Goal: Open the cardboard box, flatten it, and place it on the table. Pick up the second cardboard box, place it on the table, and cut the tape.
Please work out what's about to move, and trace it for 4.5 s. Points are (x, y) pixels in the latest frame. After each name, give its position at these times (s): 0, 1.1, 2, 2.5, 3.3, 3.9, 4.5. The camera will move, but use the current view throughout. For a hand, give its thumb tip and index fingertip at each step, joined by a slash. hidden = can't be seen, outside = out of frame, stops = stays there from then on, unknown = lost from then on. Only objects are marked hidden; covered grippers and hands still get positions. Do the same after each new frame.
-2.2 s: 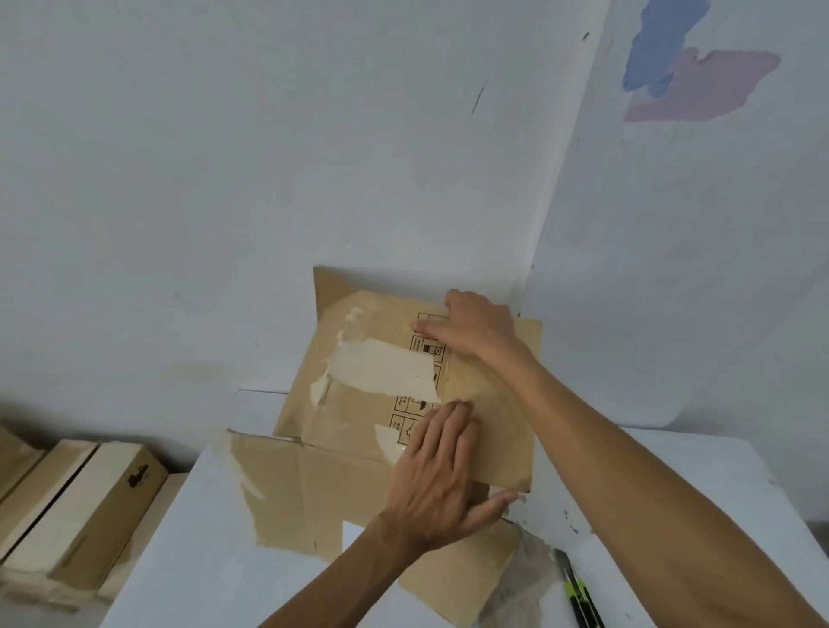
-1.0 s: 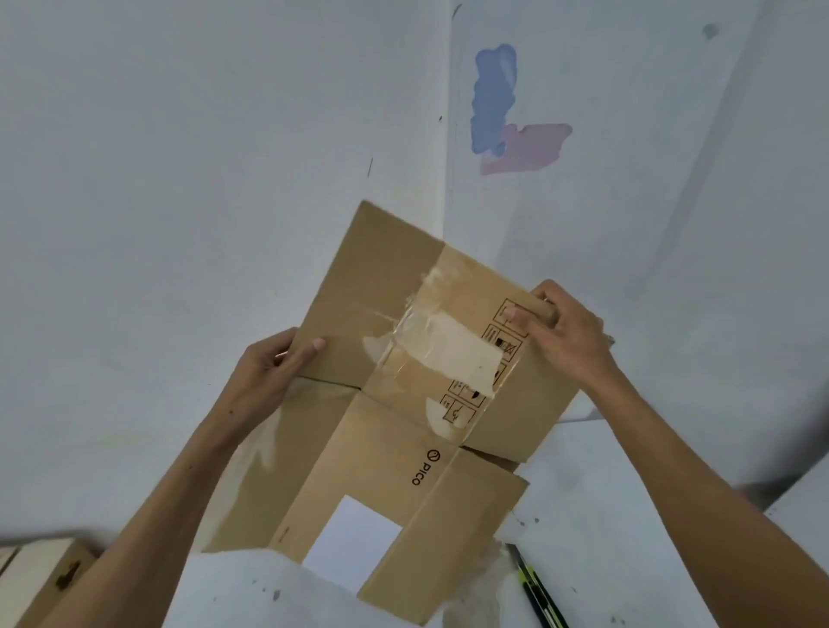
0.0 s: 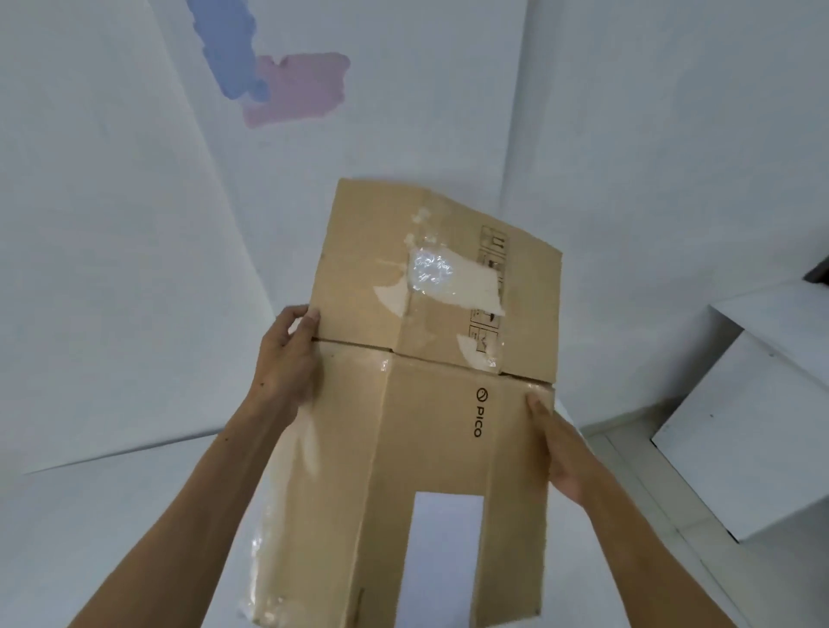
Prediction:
cardboard box with white label: (427, 395) (514, 493) (511, 503) stops
left hand: (311, 306)/(327, 316) (416, 504)/(406, 473) (443, 514)/(428, 478) (376, 558)/(382, 538) outside outside outside
right hand: (528, 396)/(509, 402) (578, 460)/(596, 458) (541, 485)/(577, 449) (453, 521)/(456, 494) outside outside outside

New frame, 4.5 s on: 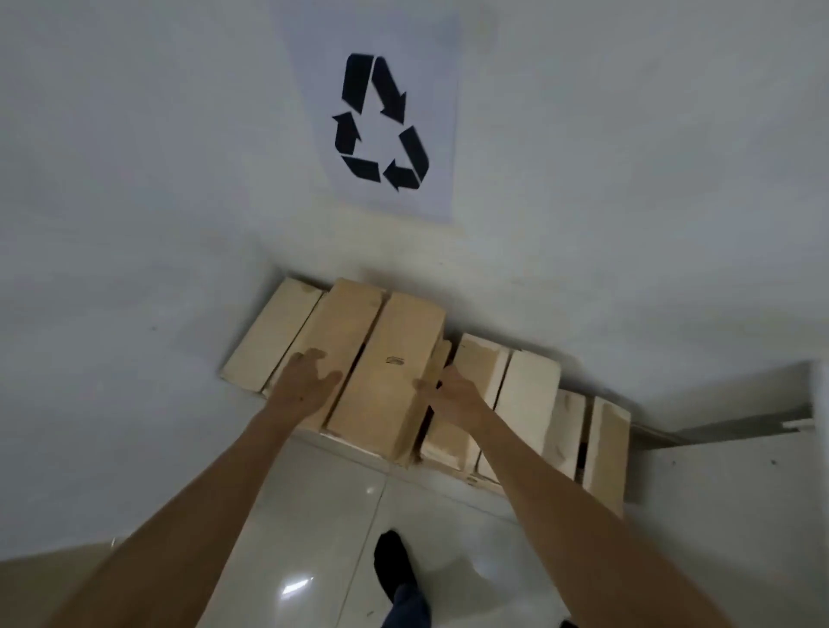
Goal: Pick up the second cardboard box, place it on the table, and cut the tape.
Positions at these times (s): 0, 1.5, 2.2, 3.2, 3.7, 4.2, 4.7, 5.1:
taped cardboard box: (369, 369) outside outside outside outside outside outside outside
left hand: (340, 376)/(320, 357) outside/(789, 507) outside outside outside outside outside outside
right hand: (414, 377)/(429, 374) outside outside outside outside outside outside outside

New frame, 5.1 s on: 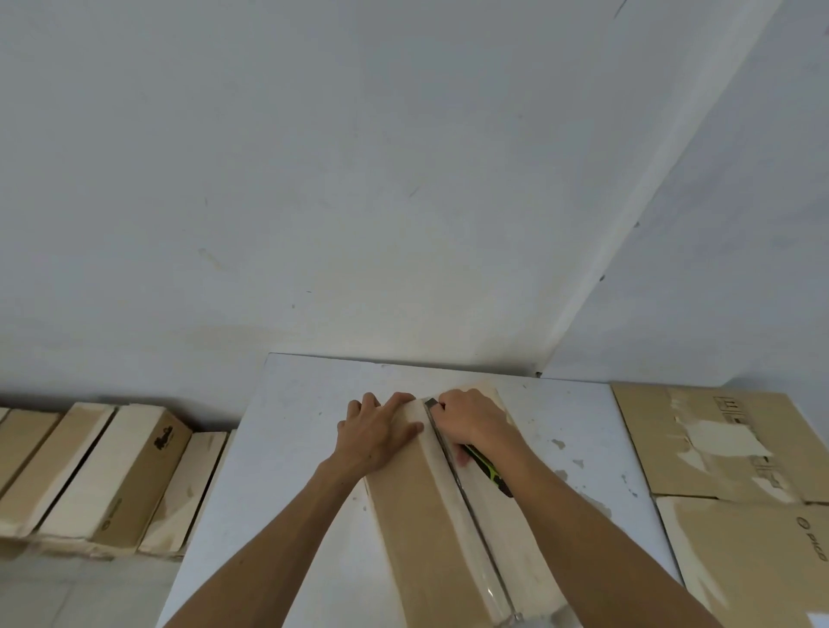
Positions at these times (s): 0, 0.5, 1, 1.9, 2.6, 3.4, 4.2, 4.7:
taped cardboard box: (460, 508) (463, 508) (461, 509) (464, 515) (463, 511) (461, 515) (463, 504) (469, 486)
green and black utility knife: (473, 453) (470, 456) (475, 457) (494, 484) (481, 469) (524, 543) (555, 590) (578, 599)
left hand: (420, 420)/(408, 398) (419, 420)/(407, 397) (419, 420)/(407, 397) (417, 419)/(406, 397) (417, 422)/(405, 400) (424, 446)/(438, 413) (482, 612)/(477, 489) (479, 577)/(483, 495)
right hand: (442, 404)/(446, 421) (438, 400)/(445, 417) (438, 401)/(445, 424) (458, 450)/(469, 471) (446, 415)/(455, 442) (480, 500)/(501, 525) (506, 548)/(518, 571) (535, 559)/(552, 575)

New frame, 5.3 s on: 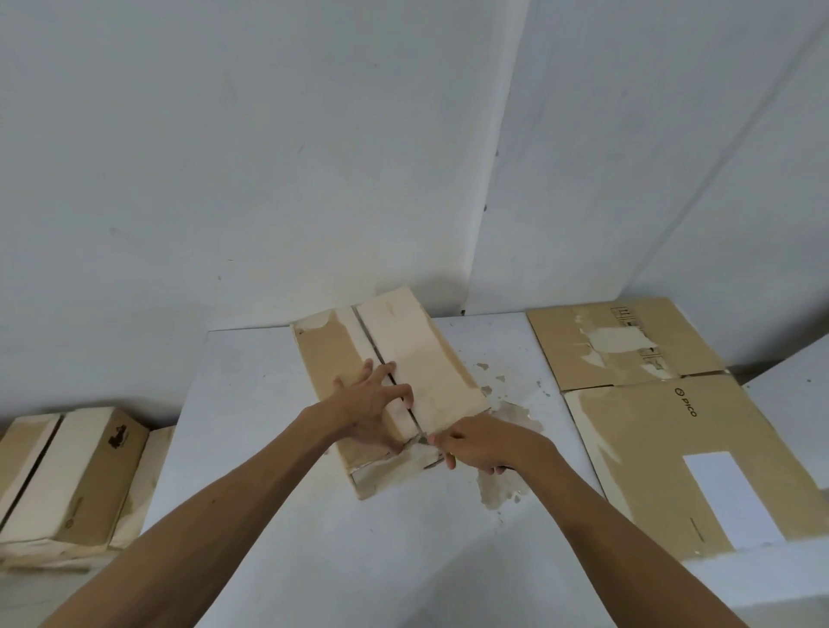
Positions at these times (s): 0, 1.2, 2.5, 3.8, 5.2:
taped cardboard box: (389, 388) (385, 383) (375, 402) (364, 426) (360, 419)
green and black utility knife: (473, 451) (474, 457) (472, 418) (434, 325) (413, 325)
left hand: (401, 454)/(407, 409) (403, 453)/(408, 403) (383, 366)/(324, 328) (376, 392)/(332, 323) (382, 359)/(354, 338)
right hand: (428, 432)/(455, 466) (421, 437)/(436, 431) (417, 423)/(439, 388) (386, 337)/(418, 338) (385, 340)/(409, 335)

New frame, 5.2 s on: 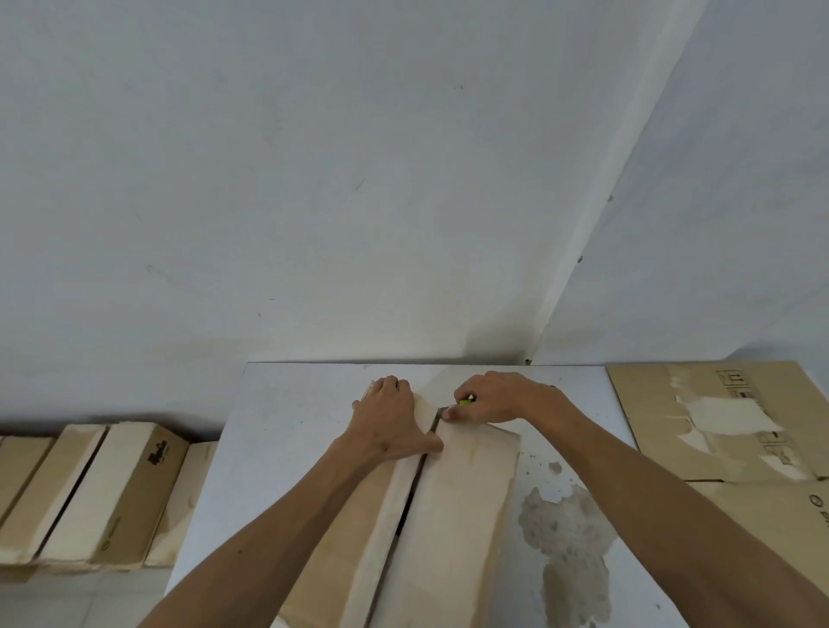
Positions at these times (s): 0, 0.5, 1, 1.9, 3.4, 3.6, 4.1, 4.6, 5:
taped cardboard box: (408, 518) (409, 518) (409, 516) (413, 507) (407, 511) (409, 509) (403, 508) (431, 529) (405, 502)
green and black utility knife: (477, 399) (487, 397) (491, 398) (478, 382) (489, 400) (480, 412) (472, 407) (487, 353) (480, 406)
left hand: (438, 442)/(405, 406) (439, 444)/(408, 411) (440, 432)/(407, 399) (443, 438)/(368, 369) (432, 431)/(379, 400) (435, 431)/(381, 398) (429, 435)/(379, 396) (459, 463)/(399, 392) (421, 391)/(356, 367)
right hand: (441, 414)/(471, 411) (445, 415)/(472, 415) (446, 411)/(477, 412) (444, 412)/(475, 403) (443, 415)/(480, 408) (439, 419)/(473, 414) (438, 422)/(464, 419) (458, 363)/(479, 362) (430, 412)/(468, 404)

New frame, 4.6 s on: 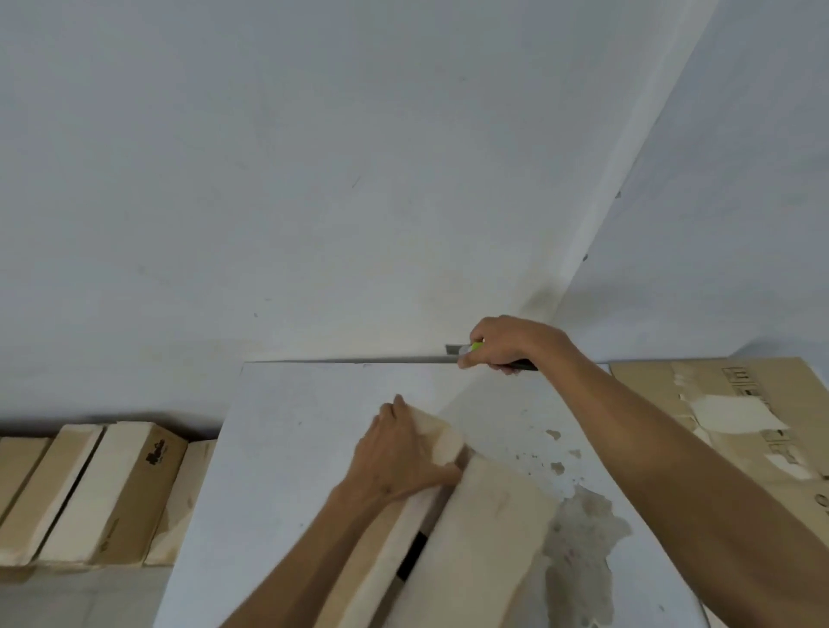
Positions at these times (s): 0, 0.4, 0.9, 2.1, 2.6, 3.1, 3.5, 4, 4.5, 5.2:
taped cardboard box: (434, 537) (407, 509) (391, 505) (425, 480) (425, 473) (424, 470) (419, 523) (427, 556) (384, 512) (384, 509)
green and black utility knife: (490, 355) (483, 409) (457, 450) (512, 582) (527, 575) (613, 591) (535, 502) (617, 539) (576, 540) (567, 574)
left hand: (462, 469)/(400, 395) (423, 396)/(356, 370) (294, 396)/(312, 359) (497, 508)/(485, 515) (498, 505)/(485, 511) (476, 512)/(479, 474) (418, 542)/(418, 531) (477, 518)/(495, 481) (480, 540)/(479, 512) (470, 519)/(474, 501)
right hand: (460, 366)/(482, 364) (432, 416)/(470, 407) (420, 497)/(465, 444) (495, 568)/(518, 572) (508, 555)/(528, 567) (537, 568)/(582, 575) (505, 500)/(538, 459) (545, 494)/(570, 486) (520, 506)/(534, 521) (514, 557)/(527, 574)

